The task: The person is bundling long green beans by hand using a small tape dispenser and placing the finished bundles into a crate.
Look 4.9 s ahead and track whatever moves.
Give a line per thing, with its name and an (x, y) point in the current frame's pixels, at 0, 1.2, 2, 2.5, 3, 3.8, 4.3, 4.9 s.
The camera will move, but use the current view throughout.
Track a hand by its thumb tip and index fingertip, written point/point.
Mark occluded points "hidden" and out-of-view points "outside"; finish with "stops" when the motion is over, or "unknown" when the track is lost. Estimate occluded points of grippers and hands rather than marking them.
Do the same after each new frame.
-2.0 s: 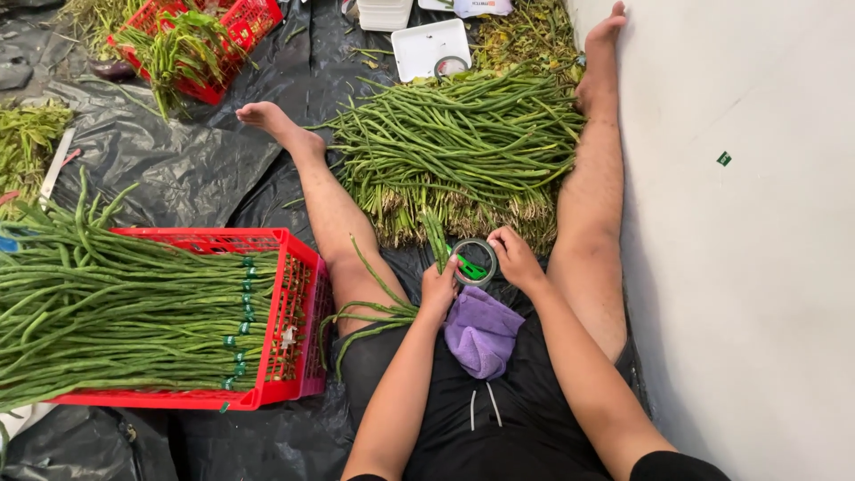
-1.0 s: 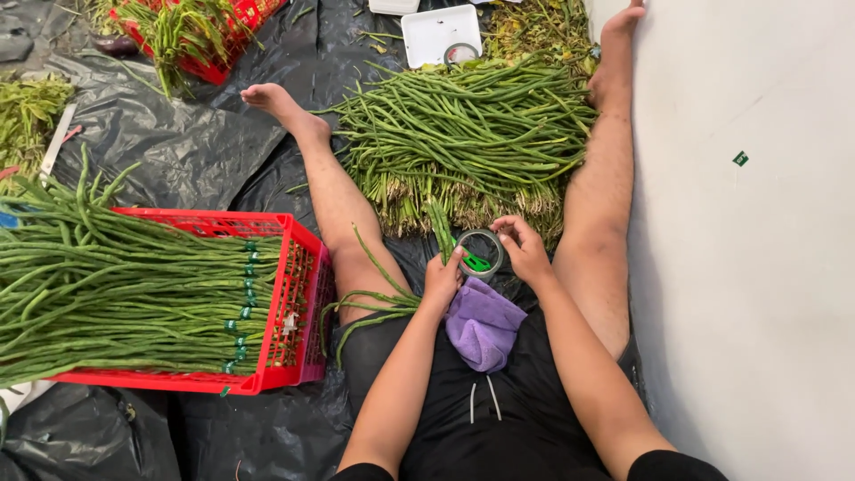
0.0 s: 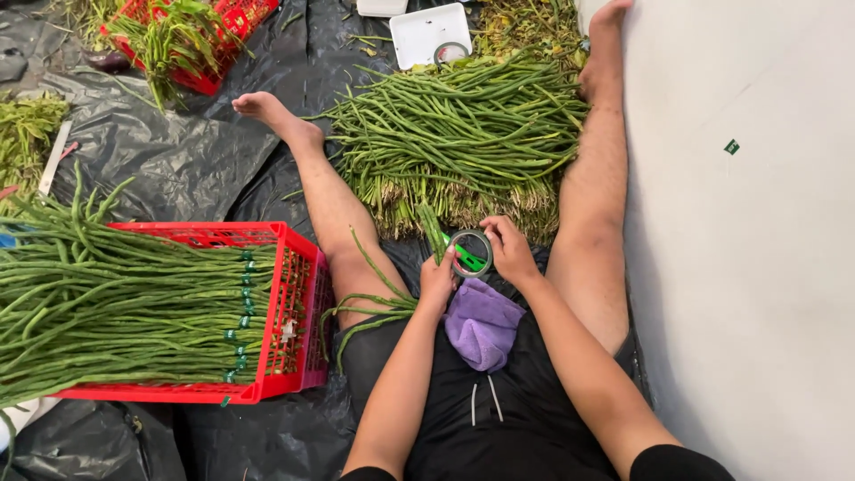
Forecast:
left hand: (451, 247)/(459, 258) (455, 249)/(462, 260) (453, 249)/(460, 260) (452, 248)/(457, 258) (442, 242)/(451, 253) (450, 245)/(458, 258) (442, 236)/(443, 230) (465, 258)/(466, 241)
right hand: (488, 232)/(480, 224) (495, 237)/(486, 221) (494, 241)/(484, 229) (493, 237)/(485, 234) (491, 240)/(491, 230) (487, 224)/(497, 226) (479, 236)/(475, 221) (473, 250)/(459, 230)

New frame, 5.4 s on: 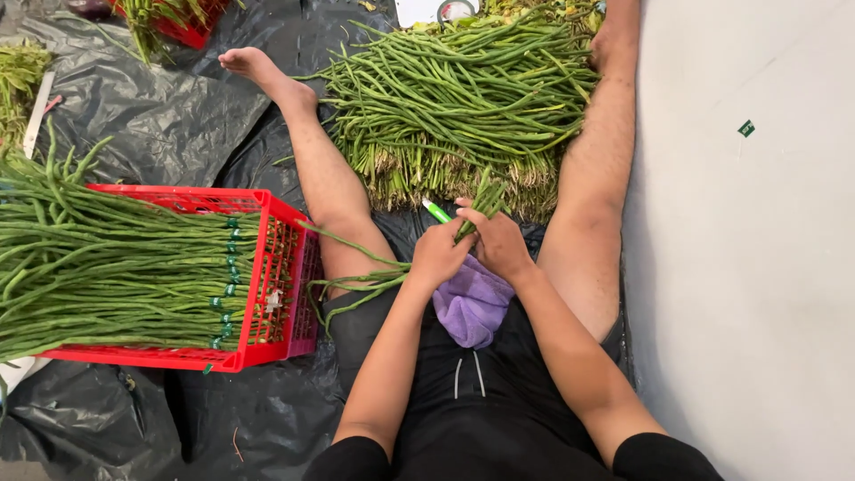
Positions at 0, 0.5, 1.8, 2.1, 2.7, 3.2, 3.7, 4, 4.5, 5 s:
small bunch of long green beans: (427, 257) (428, 260) (417, 252) (405, 241) (409, 243) (415, 244) (419, 253) stops
green printed tape roll: (473, 246) (474, 245) (463, 241) (460, 236) (463, 238) (458, 250) (464, 260) (464, 265) (462, 270) (463, 274)
left hand: (470, 235)/(470, 236) (474, 237)/(462, 230) (440, 237)/(439, 237) (431, 214)/(424, 218) (439, 215)/(429, 222) (444, 224)/(440, 230) (451, 238)/(449, 241) (453, 245)/(449, 244) stops
right hand: (476, 230)/(457, 210) (478, 227)/(459, 205) (469, 224)/(452, 205) (462, 227)/(458, 203) (456, 226)/(456, 219) (451, 231)/(448, 231) (453, 237)/(447, 238) (457, 238)/(449, 248) (452, 244)/(453, 228) (455, 243)/(458, 231)

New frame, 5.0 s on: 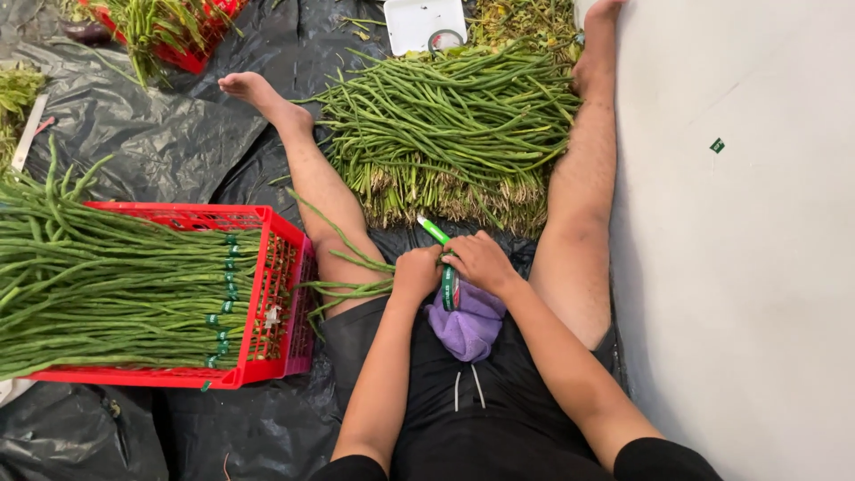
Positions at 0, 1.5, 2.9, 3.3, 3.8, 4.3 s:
small bunch of long green beans: (407, 271) (401, 274) (383, 259) (380, 258) (378, 262) (390, 266)
green printed tape roll: (450, 287) (448, 284) (424, 242) (417, 242) (417, 248) (426, 231)
left hand: (439, 262)/(438, 259) (443, 259)/(447, 255) (398, 226)/(407, 221) (392, 228)/(399, 221) (393, 231)/(399, 227) (415, 236)/(420, 233)
right hand: (443, 258)/(445, 246) (447, 249)/(446, 238) (425, 269)/(429, 247) (423, 263)/(427, 250) (420, 271)/(421, 257) (435, 252)/(426, 237)

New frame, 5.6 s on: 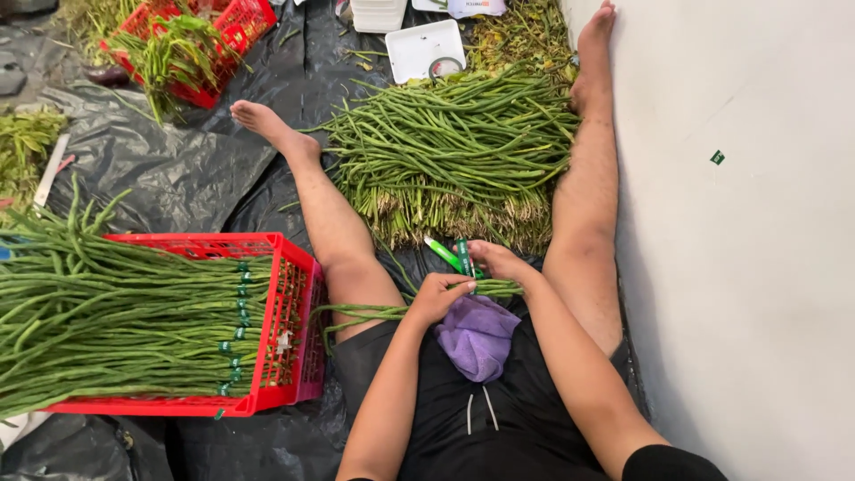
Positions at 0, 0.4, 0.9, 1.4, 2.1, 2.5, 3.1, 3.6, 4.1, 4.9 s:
green printed tape roll: (465, 258) (470, 250) (472, 247) (469, 249) (471, 274) (465, 271) (456, 268) (465, 246) (468, 243) (453, 239)
left hand: (471, 288)/(474, 285) (473, 286)/(477, 280) (476, 286)/(478, 270) (469, 286)/(463, 280) (478, 297)/(469, 292) (478, 297)/(470, 290) (479, 296)/(472, 288) (474, 283)/(466, 276) (471, 280)/(467, 274) (448, 264)/(438, 259)
right hand: (469, 243)/(458, 242) (475, 239)/(466, 233) (473, 253)/(467, 234) (469, 267)/(468, 237) (465, 274)/(454, 243) (472, 291)/(459, 287) (465, 270)/(463, 276) (462, 253)/(471, 256) (466, 247)/(471, 248) (466, 252)/(459, 245)

